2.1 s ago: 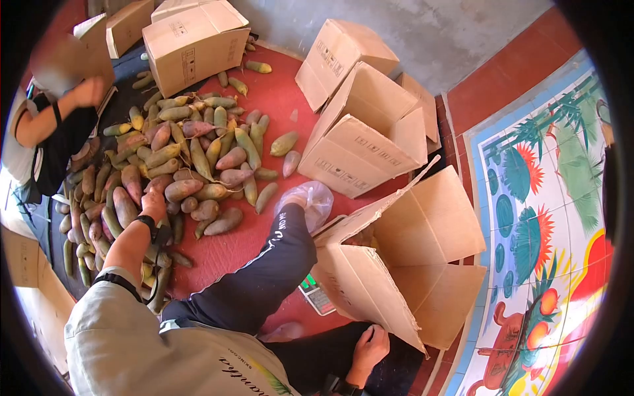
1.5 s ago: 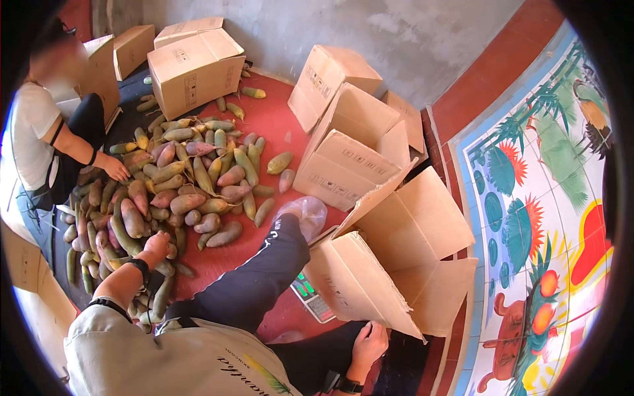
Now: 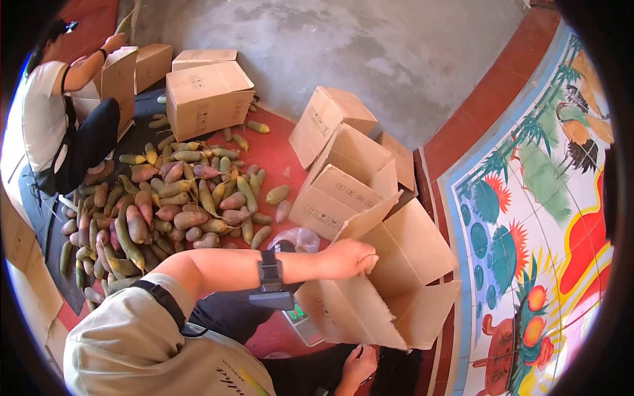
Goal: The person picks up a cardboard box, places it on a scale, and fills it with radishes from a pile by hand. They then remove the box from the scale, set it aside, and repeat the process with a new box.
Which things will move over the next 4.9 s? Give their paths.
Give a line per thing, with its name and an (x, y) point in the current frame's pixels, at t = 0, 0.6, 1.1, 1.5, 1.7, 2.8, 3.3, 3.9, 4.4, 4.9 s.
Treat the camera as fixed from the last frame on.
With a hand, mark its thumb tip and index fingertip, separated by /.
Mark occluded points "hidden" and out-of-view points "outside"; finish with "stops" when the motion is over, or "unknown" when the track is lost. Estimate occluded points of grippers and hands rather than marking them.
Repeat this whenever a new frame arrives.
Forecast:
large green radish with yellow tip: hidden hidden (122, 261) (122, 261) (122, 261) (142, 272) (173, 254) (286, 202) (371, 255) (351, 283)
left hand: (376, 258)/(369, 264) (292, 247)/(297, 232) (174, 275)/(172, 269) (158, 280)/(159, 274) (143, 259)/(144, 252) (136, 272)/(128, 259) (172, 253)/(157, 245) (244, 176)/(255, 194) (367, 234)/(344, 230) (359, 271)/(355, 262)
right hand: (360, 347)/(363, 346) (358, 344)/(362, 344) (357, 337)/(358, 339) (354, 332)/(356, 334) (353, 331)/(356, 332) (350, 330)/(353, 331) (354, 336)/(356, 336) (355, 338)/(358, 337) (357, 340)/(360, 339) (360, 344)/(364, 343)

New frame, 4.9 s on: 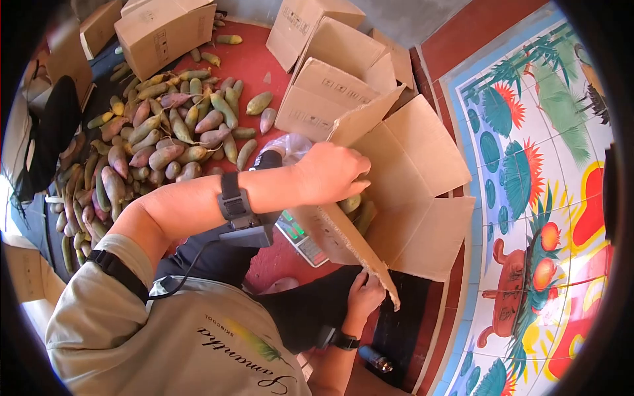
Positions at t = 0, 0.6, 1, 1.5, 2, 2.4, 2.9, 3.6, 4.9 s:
long olive-brown radish: hidden hidden (154, 252) (154, 252) (154, 252) (157, 234) (126, 149) stops
gray-green radish: hidden hidden hidden (111, 235) (111, 235) (111, 235) (111, 235) (128, 241) (149, 146)
left hand: (359, 185)/(353, 175) (196, 181)/(195, 178) (148, 236)/(145, 234) (150, 252)/(142, 247) (159, 276)/(152, 274) (144, 240)/(144, 249) (130, 228)/(129, 221) (134, 272)/(134, 265) (117, 170)/(120, 166)

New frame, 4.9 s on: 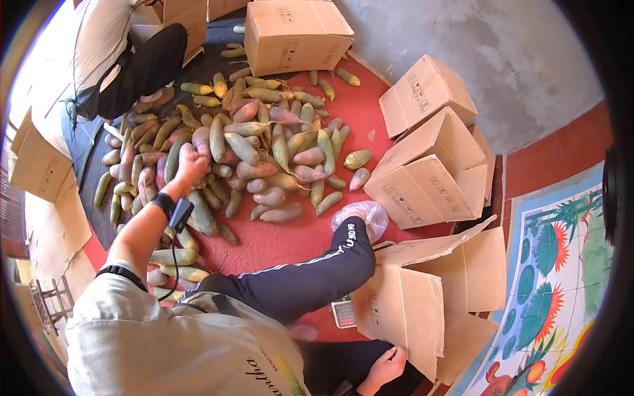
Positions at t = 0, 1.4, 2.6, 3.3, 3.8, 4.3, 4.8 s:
yellowish-green radish: hidden (186, 247) (175, 203) stops
orange and green radish: (174, 256) (174, 256) (174, 256) (202, 271) (202, 271) (201, 208) (211, 176)
left hand: (203, 157)/(207, 154) (191, 259)/(190, 252) (168, 191)/(157, 178) (198, 280)/(208, 269) (195, 279)/(205, 270) (209, 222)/(204, 202) (198, 180)/(193, 162)

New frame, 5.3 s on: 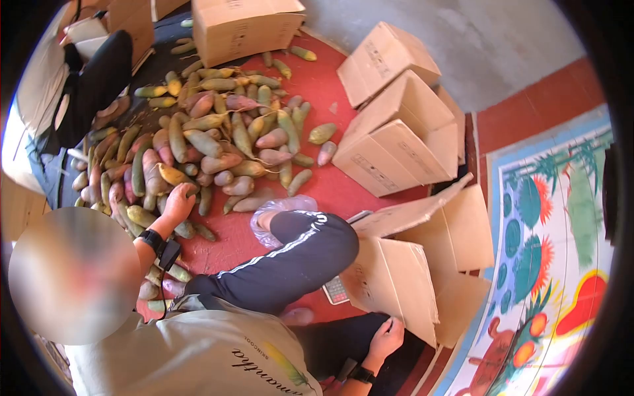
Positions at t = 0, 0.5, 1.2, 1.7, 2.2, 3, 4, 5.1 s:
long olive-green radish: hidden hidden (164, 263) (164, 263) (161, 235) (147, 203) stops
left hand: (191, 196)/(191, 185) (187, 246)/(187, 241) (179, 284)/(190, 275) (185, 280)/(188, 274) (159, 227)/(151, 217) (193, 294)/(208, 283) (160, 268)/(161, 266) (173, 301)/(172, 288)

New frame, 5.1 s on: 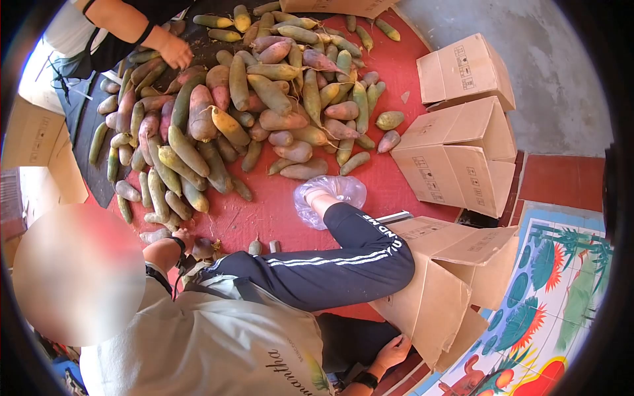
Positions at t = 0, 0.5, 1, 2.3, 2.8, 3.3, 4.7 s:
purple radish: (202, 249) (202, 249) (204, 249) (254, 175) hidden hidden hidden
left hand: (187, 252)/(188, 238) (191, 261)/(189, 246) (189, 264)/(190, 247) (242, 156)/(237, 142) (284, 144)/(292, 137) (414, 222)/(436, 180) (426, 250)/(449, 247)
right hand: (401, 336)/(403, 336) (401, 336)/(403, 335) (401, 336)/(402, 336) (402, 340)/(403, 338) (399, 347)/(400, 346) (390, 329)/(390, 328) outside

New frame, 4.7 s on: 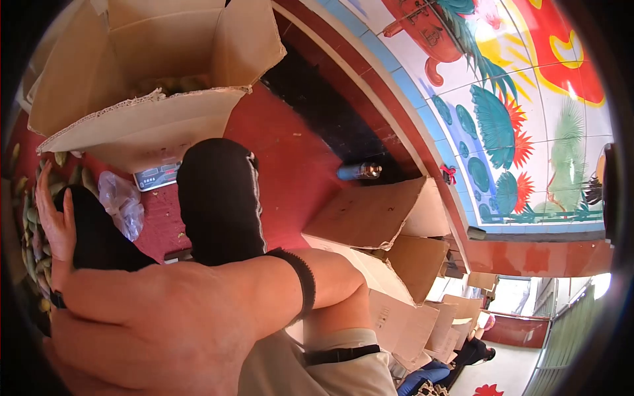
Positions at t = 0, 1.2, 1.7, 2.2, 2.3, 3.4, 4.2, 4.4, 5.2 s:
printed brown cardboard box: (376, 220) (381, 216) (378, 225) (375, 269) (374, 273) hidden hidden hidden hidden
left hand: (59, 188)/(46, 165) (44, 213)/(30, 196) (51, 195)/(38, 176) (51, 195)/(39, 175) (51, 195)/(39, 175) (58, 214)/(35, 191) (66, 197)/(46, 172) (66, 198)/(48, 171) unknown

